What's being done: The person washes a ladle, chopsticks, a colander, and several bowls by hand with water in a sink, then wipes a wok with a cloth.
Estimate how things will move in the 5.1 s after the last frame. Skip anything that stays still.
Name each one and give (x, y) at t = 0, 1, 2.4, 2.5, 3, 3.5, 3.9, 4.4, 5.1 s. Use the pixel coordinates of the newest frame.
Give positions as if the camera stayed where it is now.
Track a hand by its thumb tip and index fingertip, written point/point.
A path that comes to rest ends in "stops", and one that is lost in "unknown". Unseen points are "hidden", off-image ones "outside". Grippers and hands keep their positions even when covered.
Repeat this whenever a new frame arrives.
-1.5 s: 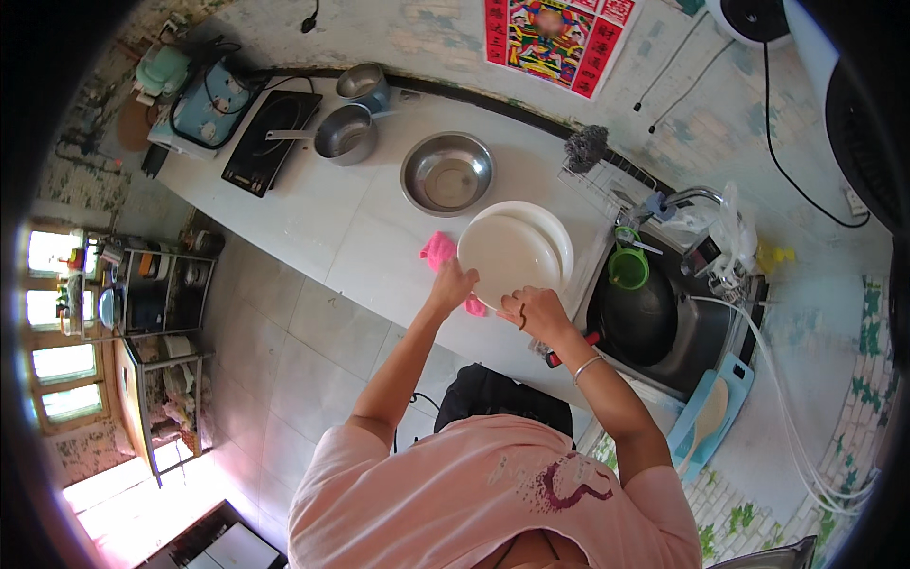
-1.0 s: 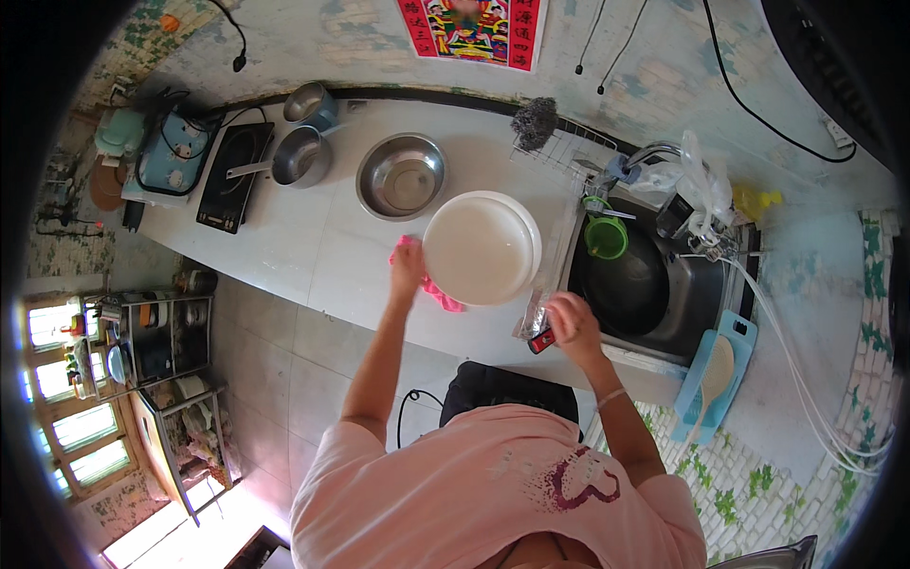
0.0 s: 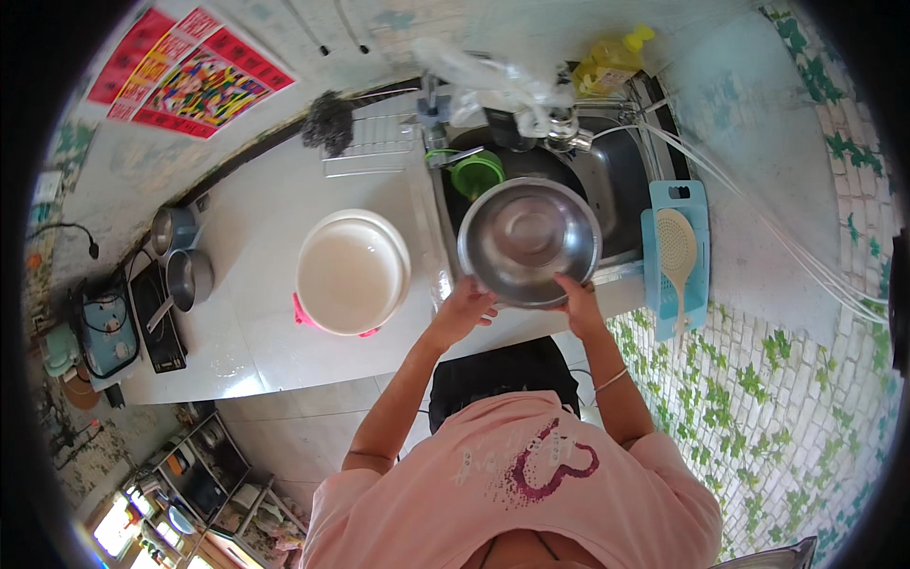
stainless steel bowl: (529, 242) (529, 180) (531, 188) (530, 195) (531, 190) (531, 188) (526, 191) (547, 190) (573, 185)
left hand: (490, 295)/(484, 280) (530, 194)/(527, 174) (563, 185)/(573, 168) (539, 172)/(542, 148) (539, 184)/(538, 172) (517, 221)/(522, 218) (544, 204)/(551, 182) (568, 214)/(561, 211) (518, 210)/(520, 195)
right hand: (556, 272)/(557, 265) (555, 203)/(570, 176) (557, 214)/(567, 186) (555, 213)/(565, 183) (570, 183)/(565, 185) (561, 201)/(572, 182) (561, 210)/(569, 183) (591, 190)/(581, 186) (633, 195)/(609, 189)

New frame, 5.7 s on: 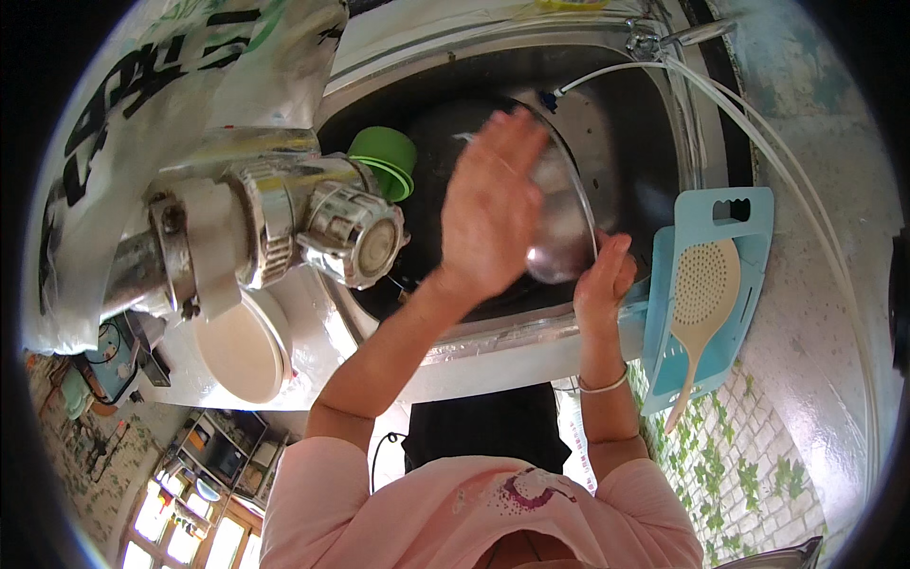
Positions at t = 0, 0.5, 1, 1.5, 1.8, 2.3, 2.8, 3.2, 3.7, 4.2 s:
stainless steel bowl: (547, 199) (439, 317) (238, 377) (229, 346) stops
black wok with red handle: (441, 185) (441, 185) (441, 185) (441, 185) (441, 185) (492, 207) (474, 204) (478, 203) (474, 199) (498, 198)
small grey dishcloth: hidden hidden (462, 262) (456, 192) (450, 70) (469, 151) (457, 263) (473, 277) (459, 269) (422, 236)
left hand: (533, 189)/(542, 145) (470, 234)/(492, 235) (448, 237)/(474, 237) (458, 210)/(456, 191) (449, 76)/(455, 60) (481, 177)/(479, 153) (441, 288)/(449, 272) (458, 307)/(465, 292) (454, 290)/(458, 279) (439, 274)/(439, 261)
right hand: (615, 236)/(583, 254) (470, 402)/(498, 389) (287, 426)/(287, 421) (425, 285)/(419, 268) (524, 216)/(528, 216) (516, 218)/(520, 213) (504, 266)/(508, 264) (542, 239)/(570, 213) (386, 376)/(370, 377) (504, 372)/(502, 383)

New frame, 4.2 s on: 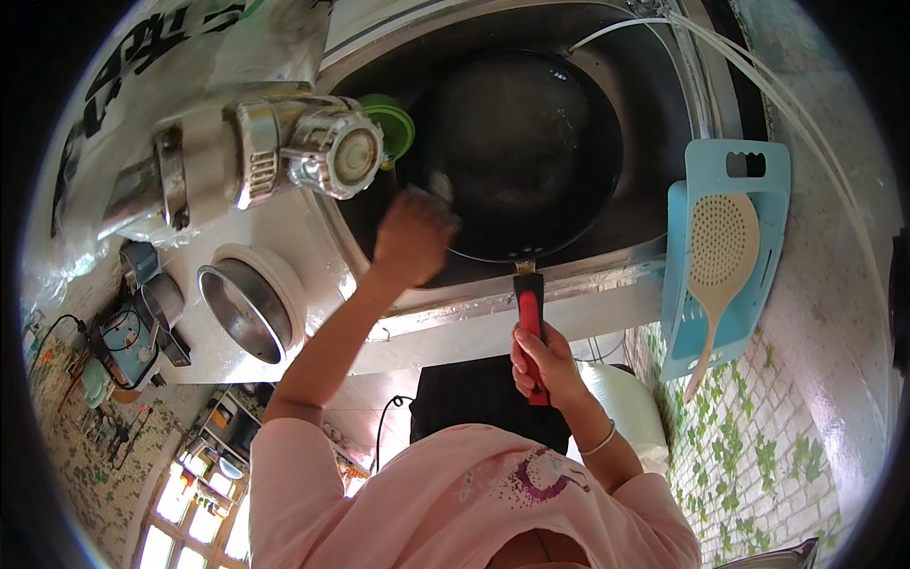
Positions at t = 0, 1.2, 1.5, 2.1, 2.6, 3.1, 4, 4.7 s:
black wok with red handle: (515, 156) (506, 151) (510, 150) (537, 152) (537, 119) (528, 143) (537, 150) (529, 164)
small grey dishcloth: (438, 193) (532, 216) (477, 115) (425, 217) (355, 131) (529, 209) (513, 119) (565, 44)
left hand: (455, 231)/(456, 219) (510, 226)/(525, 219) (482, 152)/(493, 122) (421, 210)/(414, 181) (355, 140)/(345, 110) (508, 234)/(522, 196) (529, 187)/(530, 154) (573, 67)/(578, 46)
right hand: (520, 329)/(518, 341) (548, 321)/(551, 334) (563, 302)/(543, 311) (528, 355)/(544, 356) (534, 421)/(535, 413) (524, 411)/(527, 400) (544, 420)/(552, 406) (541, 416)/(558, 400)

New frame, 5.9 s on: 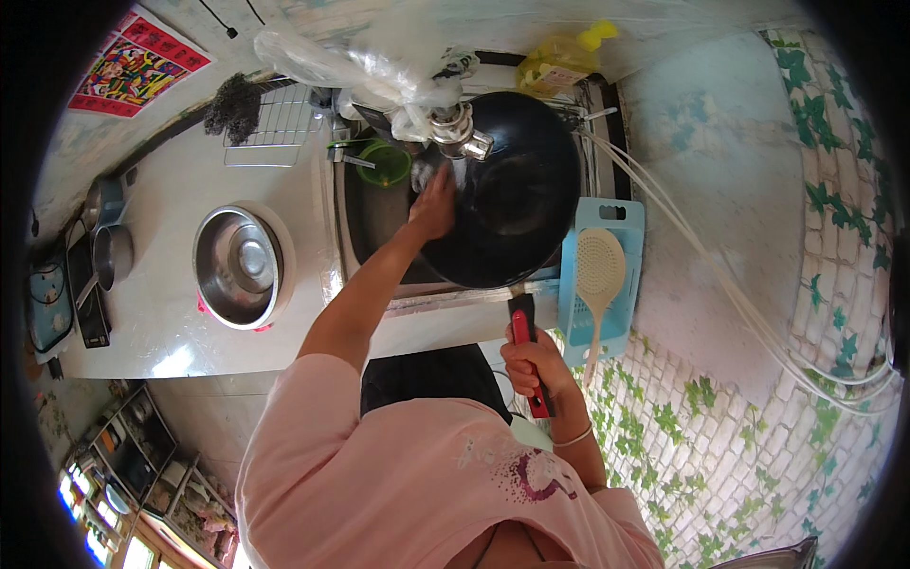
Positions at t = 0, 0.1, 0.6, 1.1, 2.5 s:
black wok with red handle: (498, 191) (457, 193) (503, 177) (499, 183) (515, 211)
small grey dishcloth: (425, 174) (419, 164) (479, 259) (551, 191) (310, 90)
left hand: (457, 205)/(461, 180) (470, 174)/(465, 148) (471, 260)/(483, 261) (547, 225)/(562, 202) (302, 130)/(310, 105)
right hand: (509, 350)/(514, 340) (495, 357)/(502, 346) (517, 333)/(522, 324) (511, 342)/(519, 333) (515, 395)/(525, 386)

